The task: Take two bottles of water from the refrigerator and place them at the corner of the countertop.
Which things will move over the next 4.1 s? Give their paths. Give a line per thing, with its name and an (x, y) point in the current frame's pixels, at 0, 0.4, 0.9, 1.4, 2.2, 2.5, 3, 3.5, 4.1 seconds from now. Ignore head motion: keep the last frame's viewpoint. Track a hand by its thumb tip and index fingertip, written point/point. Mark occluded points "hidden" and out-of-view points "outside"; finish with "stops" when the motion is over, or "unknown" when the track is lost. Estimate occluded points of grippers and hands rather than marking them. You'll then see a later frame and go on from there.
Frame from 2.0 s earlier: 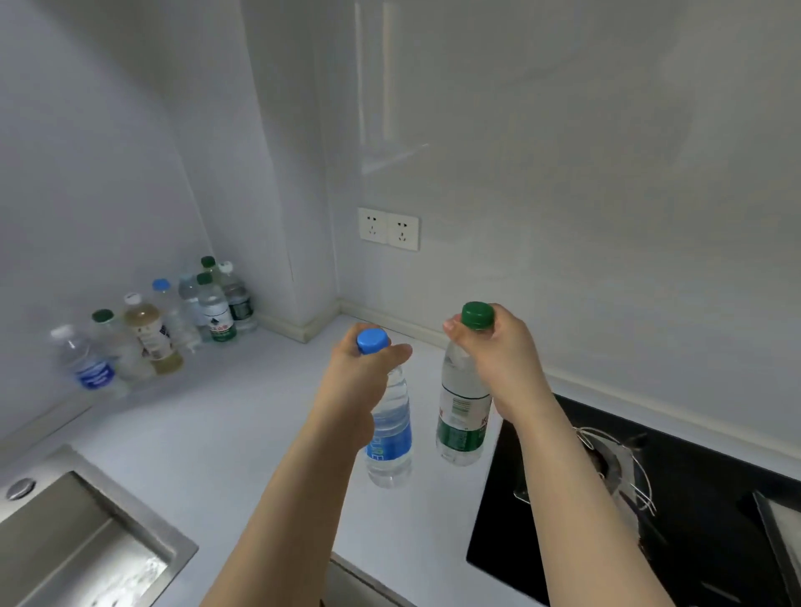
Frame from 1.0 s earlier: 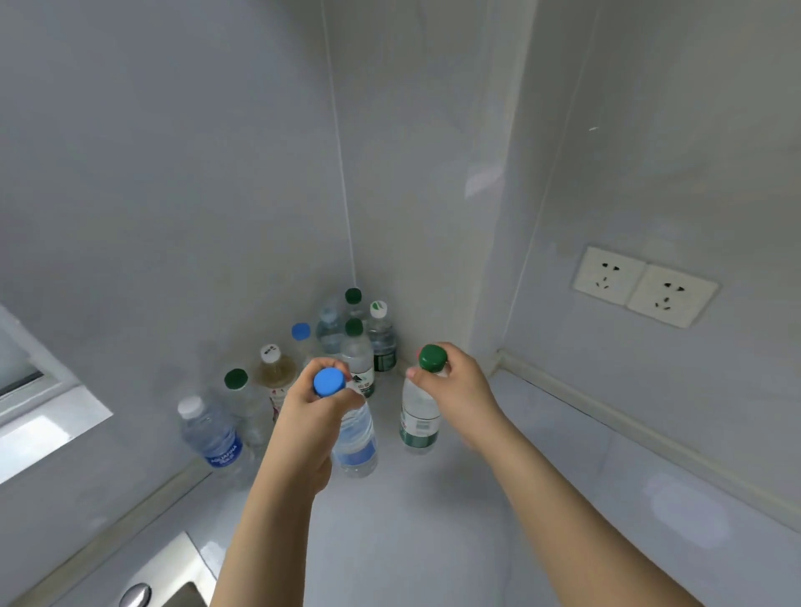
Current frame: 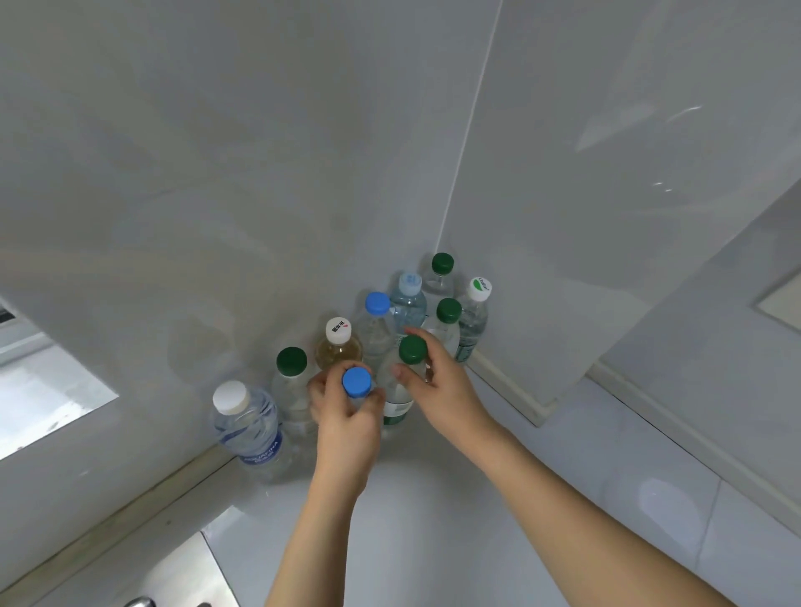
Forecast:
blue-capped water bottle: (359, 395) (370, 385) (369, 384) (371, 414) hidden hidden hidden hidden hidden
left hand: (381, 387)/(375, 363) (386, 381)/(367, 356) (392, 384)/(348, 357) (514, 474)/(494, 425) unknown
right hand: (392, 365)/(400, 330) (409, 396)/(415, 370) (420, 412)/(432, 382) (614, 512)/(625, 463) unknown

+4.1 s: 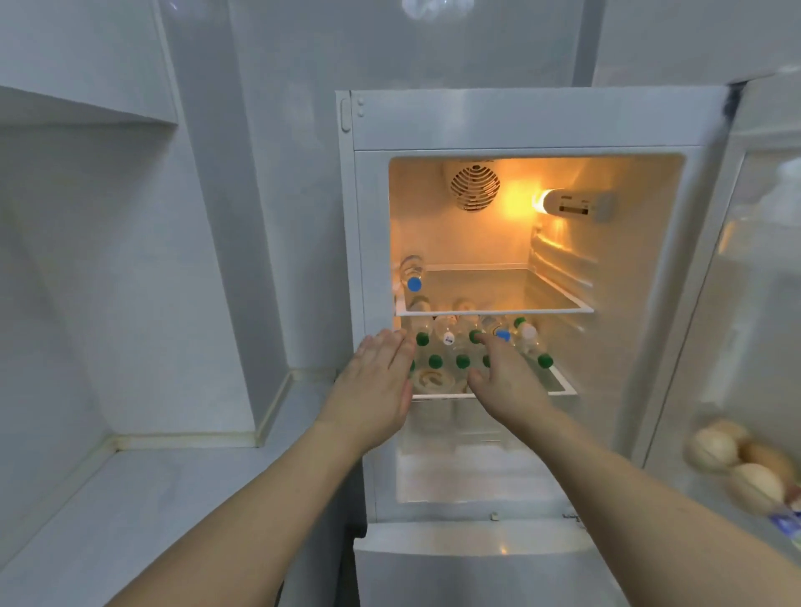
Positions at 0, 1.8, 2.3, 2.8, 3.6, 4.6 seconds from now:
blue-capped water bottle: (413, 273) (452, 252) (460, 300) (470, 359) (463, 385) (437, 407)
blue-capped water bottle: (497, 329) (497, 329) (497, 329) (503, 329) (516, 331) (499, 362)
left hand: (405, 382)/(408, 344) (443, 215)/(426, 222) unknown
right hand: (473, 369)/(474, 336) (482, 290)/(487, 282) (505, 317)/(512, 305) (502, 336)/(510, 334) (515, 331)/(526, 337) (515, 309)/(523, 310)

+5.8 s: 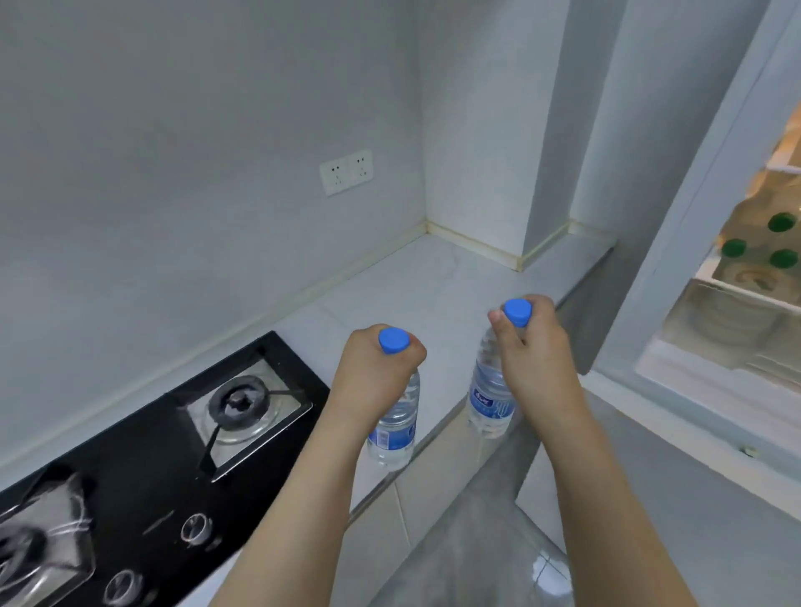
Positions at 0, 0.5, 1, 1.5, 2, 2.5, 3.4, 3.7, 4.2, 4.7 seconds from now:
blue-capped water bottle: (396, 415) (205, 554) outside outside outside outside hidden hidden hidden hidden
blue-capped water bottle: (493, 379) (286, 492) outside outside outside outside hidden hidden hidden hidden
left hand: (412, 348)/(406, 361) (166, 498)/(157, 527) outside unknown
right hand: (498, 303)/(510, 301) (260, 416)/(281, 407) outside outside outside unknown

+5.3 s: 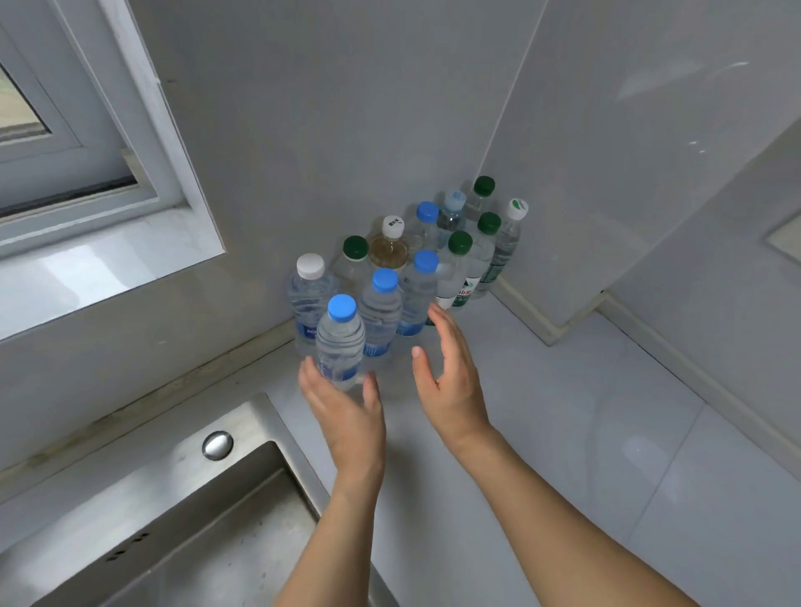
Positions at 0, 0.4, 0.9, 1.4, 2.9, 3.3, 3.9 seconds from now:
left hand: (368, 373)/(310, 358) (438, 401)/(398, 374) outside unknown
right hand: (418, 347)/(432, 308) (517, 404)/(535, 369) outside unknown

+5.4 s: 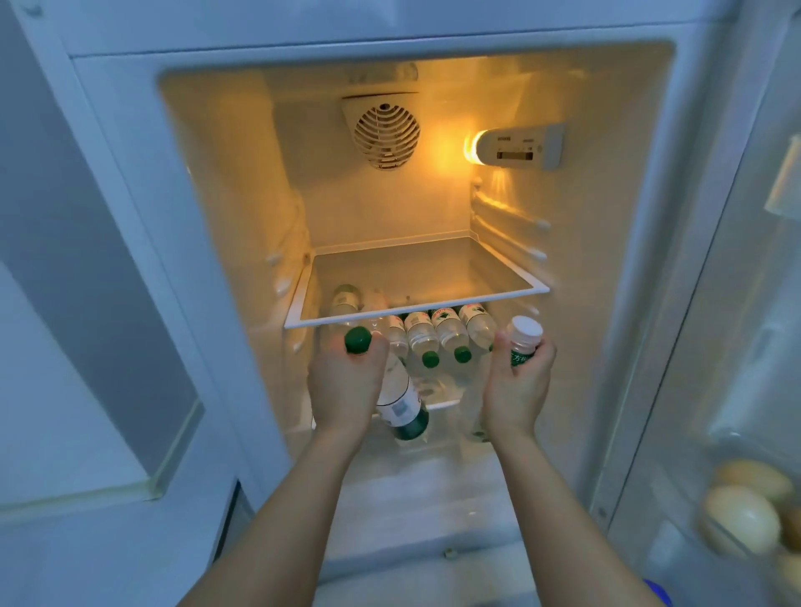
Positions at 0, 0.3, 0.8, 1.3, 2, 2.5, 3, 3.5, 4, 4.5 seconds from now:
green-capped water bottle: (393, 390) (367, 464) outside hidden hidden hidden hidden hidden hidden hidden
white-capped square bottle: (491, 382) (470, 413) outside outside hidden hidden hidden hidden hidden hidden
left hand: (377, 333)/(367, 350) (346, 378)/(329, 390) outside unknown
right hand: (505, 332)/(528, 330) (482, 349)/(507, 343) (308, 543)/(356, 493) unknown

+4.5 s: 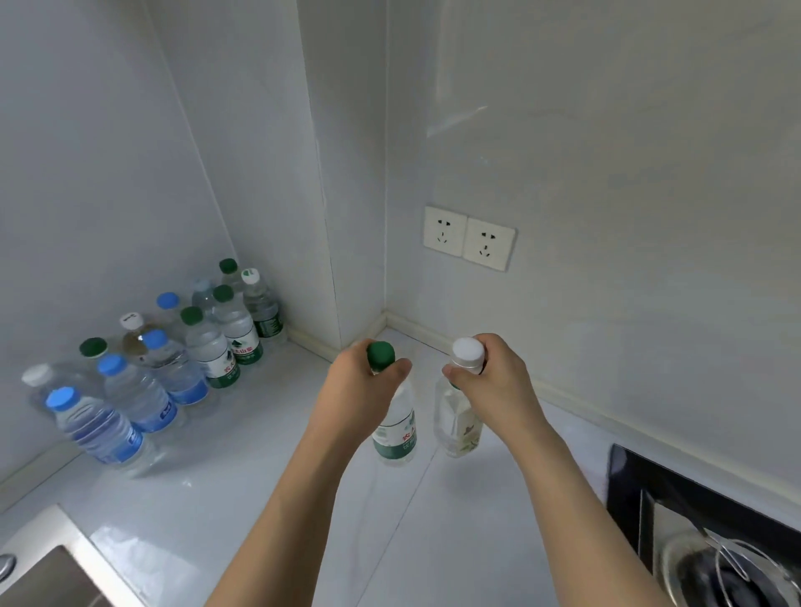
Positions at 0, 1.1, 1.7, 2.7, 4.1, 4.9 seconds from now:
green-capped water bottle: (393, 411) (215, 295) (229, 302) (259, 360) hidden hidden
white-capped square bottle: (459, 405) (281, 319) (280, 326) (280, 326) hidden hidden
left hand: (406, 356)/(393, 363) (250, 308)/(245, 307) (257, 311)/(240, 311) (518, 362)/(516, 318) unknown
right hand: (448, 364)/(464, 350) (268, 304)/(272, 291) (283, 323)/(293, 306) (579, 402)/(599, 362) unknown

